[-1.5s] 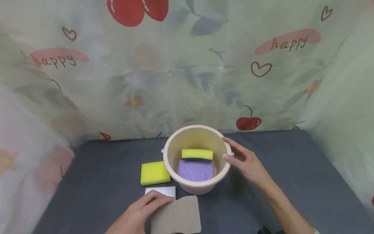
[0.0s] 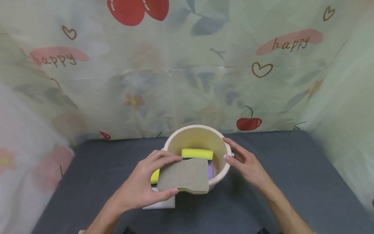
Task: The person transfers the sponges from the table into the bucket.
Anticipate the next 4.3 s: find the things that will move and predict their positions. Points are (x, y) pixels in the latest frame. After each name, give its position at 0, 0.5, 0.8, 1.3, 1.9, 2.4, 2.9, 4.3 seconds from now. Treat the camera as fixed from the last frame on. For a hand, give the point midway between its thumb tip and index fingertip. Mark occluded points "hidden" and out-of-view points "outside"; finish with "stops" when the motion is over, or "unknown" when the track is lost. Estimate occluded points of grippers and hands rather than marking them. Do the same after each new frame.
gray-faced wavy sponge: (183, 176) (188, 165) (192, 161) (196, 158) (198, 162) (197, 168) stops
left hand: (181, 172) (185, 160) (190, 157) (193, 156) (194, 160) (194, 159) (183, 150) (156, 161)

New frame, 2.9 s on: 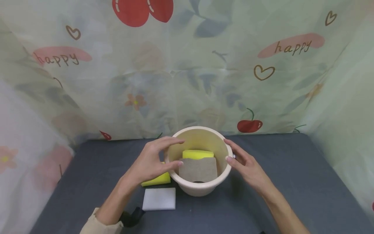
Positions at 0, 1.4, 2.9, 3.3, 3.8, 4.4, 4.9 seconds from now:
yellow sponge with green backing: (157, 179) (157, 179) (159, 174) (157, 169) (147, 160) (142, 147) (155, 145)
left hand: (184, 151) (157, 161) (163, 170) (161, 165) (151, 156) (144, 143) (158, 142)

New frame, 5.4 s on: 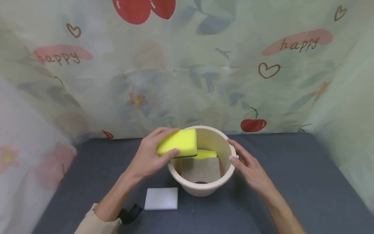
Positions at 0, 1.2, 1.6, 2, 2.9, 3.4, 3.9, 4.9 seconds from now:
yellow sponge with green backing: (178, 144) (198, 146) (198, 151) stops
left hand: (180, 140) (201, 142) (201, 142) (197, 143) (174, 153) (166, 164) (164, 176) (165, 196)

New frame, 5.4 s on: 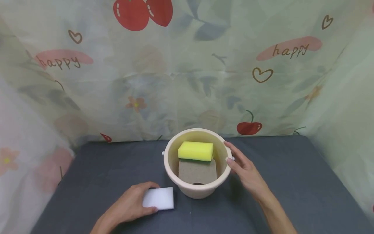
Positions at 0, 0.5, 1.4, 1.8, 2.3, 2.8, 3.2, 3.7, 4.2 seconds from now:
white rectangular sponge: (158, 199) (156, 200) (156, 208) (155, 204) (163, 184) (176, 164) (186, 158) (195, 162) (192, 170)
left hand: (161, 196) (161, 197) (159, 201) (159, 197) (166, 180) (178, 159) (187, 156) (194, 158) (192, 156)

